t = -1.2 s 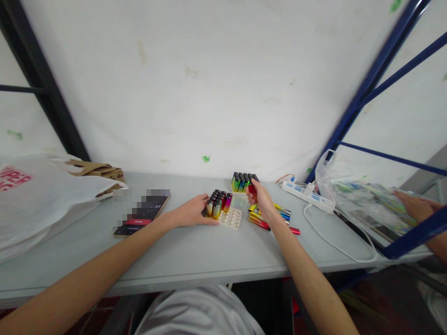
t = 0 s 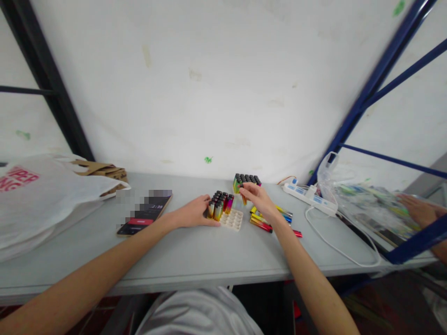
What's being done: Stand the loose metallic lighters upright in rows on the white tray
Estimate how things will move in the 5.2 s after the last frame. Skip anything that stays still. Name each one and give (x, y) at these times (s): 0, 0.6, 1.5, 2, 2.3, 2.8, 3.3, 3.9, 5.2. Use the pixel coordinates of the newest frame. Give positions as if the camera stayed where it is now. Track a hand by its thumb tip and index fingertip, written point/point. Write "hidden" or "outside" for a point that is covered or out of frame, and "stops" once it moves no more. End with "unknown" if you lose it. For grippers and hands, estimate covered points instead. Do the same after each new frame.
red and gold lighter: (244, 195) (230, 203) (228, 208) stops
blue and gold lighter: (263, 205) (263, 205) (263, 205) (264, 203) (262, 199) (268, 190) (255, 189) (257, 190) (251, 192)
left hand: (220, 225)/(215, 215) (220, 226)/(215, 213) (221, 225)/(212, 216) (220, 225)/(211, 216) (221, 225)/(210, 217) (221, 226)/(212, 215) (220, 225)/(216, 212) (220, 225)/(217, 210) (220, 225)/(214, 206)
right hand: (240, 189)/(239, 191) (229, 207)/(236, 206) (255, 184)/(262, 198) (261, 202)/(264, 200) (260, 204)/(261, 196) (263, 182)/(262, 187) (253, 176)/(254, 193) (255, 180)/(254, 193) (248, 183)/(250, 196)

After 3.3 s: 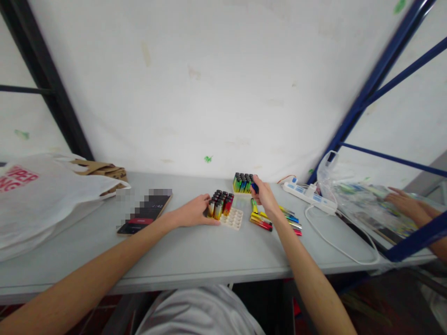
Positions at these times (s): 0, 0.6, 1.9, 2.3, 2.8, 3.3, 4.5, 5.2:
blue and gold lighter: (255, 188) (257, 189) (251, 191) (250, 191) (250, 192) (245, 195) (229, 210) (228, 211)
left hand: (220, 224)/(216, 211) (220, 224)/(217, 210) (220, 224)/(213, 205) (205, 217)/(195, 193) (215, 222)/(210, 200) (217, 223)/(219, 203) (220, 226)/(218, 206) (220, 225)/(218, 206)
right hand: (252, 176)/(254, 192) (255, 179)/(254, 192) (248, 182)/(249, 195) (248, 182)/(248, 197) (248, 183)/(248, 197) (240, 191)/(238, 194) (227, 208)/(240, 213) (264, 215)/(265, 213)

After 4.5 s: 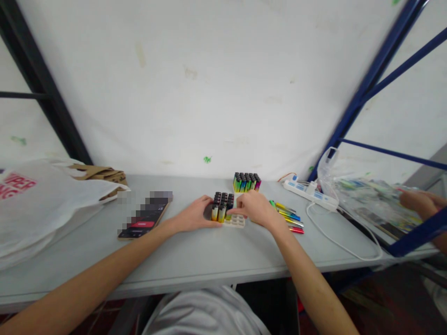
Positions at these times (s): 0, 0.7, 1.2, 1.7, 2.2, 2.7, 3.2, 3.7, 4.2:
silver and gold lighter: hidden (272, 212) (256, 185) (252, 192) (246, 193) (248, 199) (233, 214) (232, 215) (229, 216)
right hand: (229, 209)/(241, 213) (266, 214)/(267, 212) (254, 186)/(248, 184) (248, 183)/(248, 191) (242, 191)/(253, 200) (242, 193)/(245, 201) (232, 214)/(242, 219) (228, 216)/(241, 223) (265, 201)/(266, 203)

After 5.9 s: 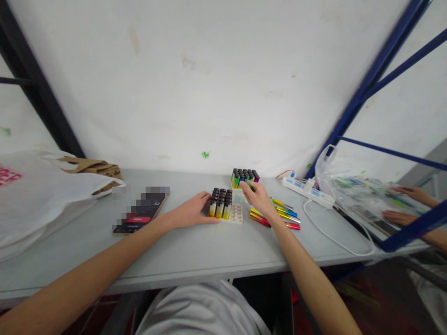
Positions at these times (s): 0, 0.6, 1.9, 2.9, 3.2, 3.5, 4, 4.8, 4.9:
green and gold lighter: (248, 186) (237, 196) (235, 198) (235, 198) (235, 198) (235, 198) hidden hidden hidden
red and gold lighter: (260, 220) (260, 220) (257, 184) (248, 189) (248, 192) (246, 191) (237, 199) stops
silver and gold lighter: (259, 215) (259, 215) (259, 215) (259, 215) (259, 215) (259, 215) (259, 215) (255, 204) (254, 194)
right hand: (241, 183)/(245, 193) (235, 194)/(242, 202) (254, 184)/(253, 191) (243, 178)/(249, 194) (242, 183)/(249, 196) (243, 182)/(239, 193) (237, 200)/(241, 203) (256, 209)/(253, 205) (252, 199)/(250, 196)

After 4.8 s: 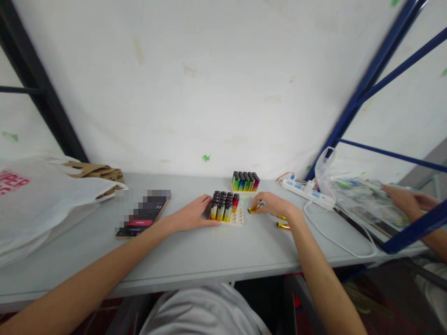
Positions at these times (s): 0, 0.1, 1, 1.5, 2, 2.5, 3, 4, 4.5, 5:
silver and gold lighter: (256, 207) (255, 197) (246, 185) (244, 189) (243, 208) (237, 208) stops
silver and gold lighter: hidden hidden (279, 205) (279, 205) (280, 204) (280, 204) (280, 204) (257, 190) (245, 191) (242, 192)
right hand: (257, 212)/(254, 207) (253, 202)/(251, 199) (242, 181)/(249, 193) (241, 186)/(249, 197) (239, 205)/(245, 207) (235, 209)/(242, 214) (275, 200)/(274, 200) (256, 181)/(254, 188) (241, 190)/(251, 199) (239, 189)/(250, 199)

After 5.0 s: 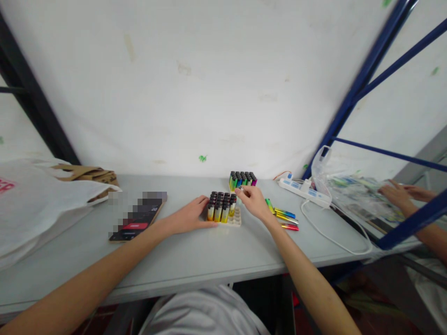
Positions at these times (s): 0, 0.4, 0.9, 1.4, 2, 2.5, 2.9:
silver and gold lighter: (239, 192) (240, 192) (243, 210) (234, 212) stops
green and gold lighter: (270, 206) (270, 206) (270, 206) (270, 206) (270, 206) (255, 201) (253, 201)
red and gold lighter: (288, 227) (288, 227) (288, 227) (288, 227) (288, 227) (274, 219) (267, 215)
right hand: (236, 189)/(246, 199) (236, 192)/(246, 199) (236, 203)/(245, 208) (236, 210)/(246, 217) (264, 199)/(262, 195) (259, 213)/(255, 202) (249, 196)/(251, 193)

